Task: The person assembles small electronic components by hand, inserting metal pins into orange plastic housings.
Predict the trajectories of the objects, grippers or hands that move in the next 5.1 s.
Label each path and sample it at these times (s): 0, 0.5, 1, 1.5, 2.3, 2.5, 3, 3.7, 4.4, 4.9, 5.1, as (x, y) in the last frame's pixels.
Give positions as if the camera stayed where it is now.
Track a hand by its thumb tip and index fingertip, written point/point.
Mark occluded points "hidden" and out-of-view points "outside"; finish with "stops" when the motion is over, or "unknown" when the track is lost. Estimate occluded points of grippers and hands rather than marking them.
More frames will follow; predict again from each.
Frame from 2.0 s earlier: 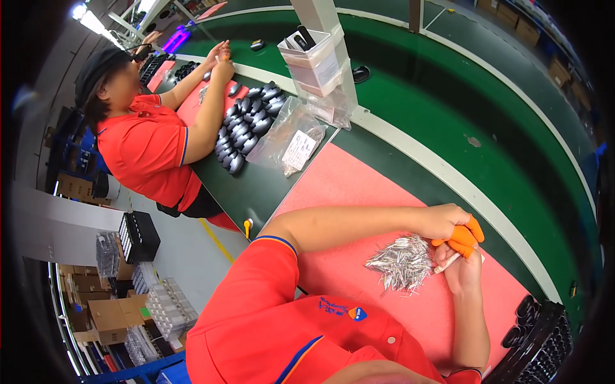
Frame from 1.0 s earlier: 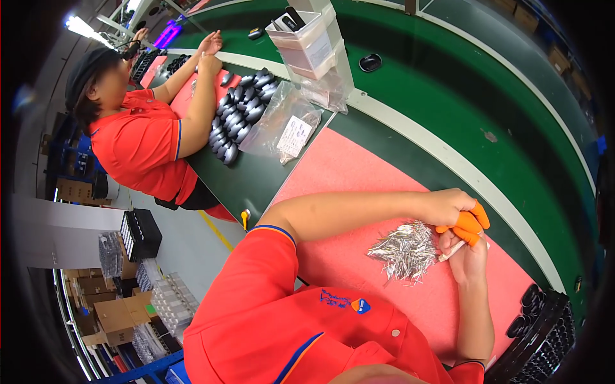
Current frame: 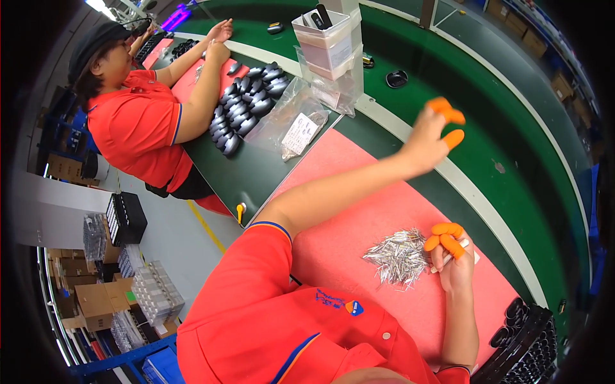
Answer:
black oval case shell: (396, 79) (410, 84) (428, 99) (467, 222) (456, 223) (472, 219) (495, 211) stops
black insert with yellow battery: (368, 60) (368, 60) (368, 60) (368, 60) (421, 101) (476, 152) (494, 205) stops
white-handled push tool: (446, 259) (445, 258) (446, 255) (459, 251) (451, 252) (463, 251) (495, 237) (496, 234) (500, 237) stops
left hand: (458, 141)/(457, 124) (411, 101)/(400, 77) (420, 112)/(422, 95) (458, 215)/(476, 214) (408, 98)/(412, 88) (452, 141)/(453, 125) (467, 197)/(471, 186) (468, 204)/(471, 191) (470, 210)/(470, 189) (465, 208)/(477, 189) (466, 205)/(474, 191)
right hand: (446, 235)/(437, 230) (443, 232)/(434, 229) (442, 229)/(432, 227) (486, 216)/(464, 204) (467, 218)/(453, 199) (476, 222)/(469, 201) (489, 215)/(495, 202) (480, 214)/(490, 197) (478, 218)/(492, 202) (476, 220)/(490, 202) (475, 222)/(487, 207)

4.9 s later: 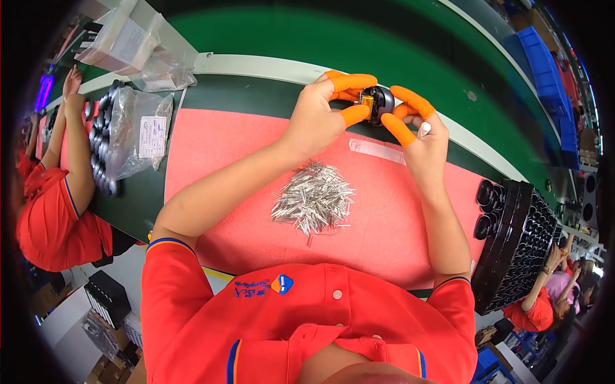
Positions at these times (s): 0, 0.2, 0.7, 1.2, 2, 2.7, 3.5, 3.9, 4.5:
black oval case shell: (381, 104) (380, 105) (370, 109) (376, 122) (373, 123) (375, 125) (393, 191) (391, 184) (288, 20)
black insert with yellow battery: (367, 105) (367, 103) (355, 107) (360, 121) (358, 120) (364, 125) (389, 184) (389, 179) (275, 21)
white-handled push tool: (424, 131) (425, 131) (363, 194) (415, 159) (404, 139) (399, 155) (419, 181) (412, 180) hidden
left hand: (365, 112)/(372, 84) (365, 108)/(367, 88) (363, 120)/(358, 95) (369, 137)/(366, 113) (361, 137)/(358, 114) (362, 137)/(368, 109) (390, 208)/(403, 183) (390, 197)/(398, 175) (294, 35)/(274, 9)
right hand: (388, 119)/(396, 92) (387, 122)/(395, 99) (352, 189)/(333, 174) (384, 151)/(377, 144) (382, 128)/(376, 112) (385, 144)/(373, 127) (499, 134)/(479, 169) (488, 149)/(460, 183) (556, 249)/(538, 283)

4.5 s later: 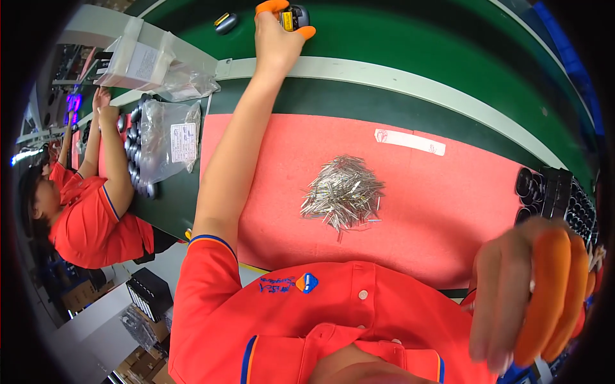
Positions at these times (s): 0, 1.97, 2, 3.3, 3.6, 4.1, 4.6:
black oval case shell: (300, 17) (357, 18) stops
black insert with yellow battery: (287, 19) (458, 38) stops
left hand: (313, 31)/(287, 8) (420, 155)/(444, 124) (420, 156)/(445, 128) (423, 144)/(442, 131) (421, 129)/(439, 126) (419, 140)/(441, 127) (418, 153)/(440, 121)
right hand: (592, 256)/(569, 299) (411, 152)/(396, 171) (413, 148)/(398, 167) (413, 134)/(392, 140) (413, 126)/(393, 134) (421, 144)/(388, 138) (422, 150)/(392, 139)

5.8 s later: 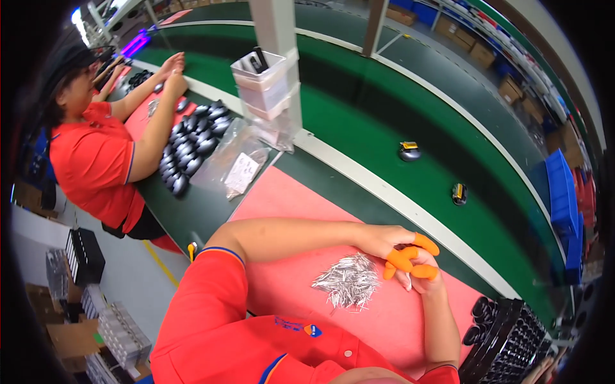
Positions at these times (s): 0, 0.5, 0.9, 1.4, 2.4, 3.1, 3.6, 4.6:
white-handled push tool: (406, 279) (407, 280) (407, 280) (406, 279) (406, 277) (406, 278) (399, 283) (400, 266)
right hand: (415, 267)/(397, 260) (408, 263)/(388, 259) (407, 265)/(384, 258) (408, 259)/(384, 256) (408, 253)/(383, 258) (408, 253)/(383, 259) (399, 271)/(375, 268) (395, 267)/(379, 260)

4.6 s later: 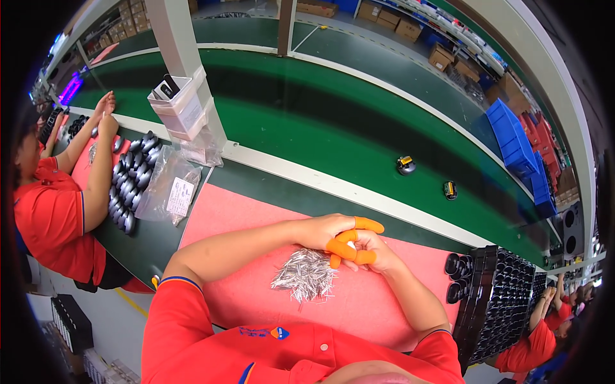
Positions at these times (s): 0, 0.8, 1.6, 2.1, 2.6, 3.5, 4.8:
right hand: (346, 251)/(330, 249) (349, 238)/(328, 250) (345, 254)/(328, 254) (348, 252)/(328, 253) (349, 249)/(330, 254) (345, 253)/(328, 253) (353, 249)/(334, 251)

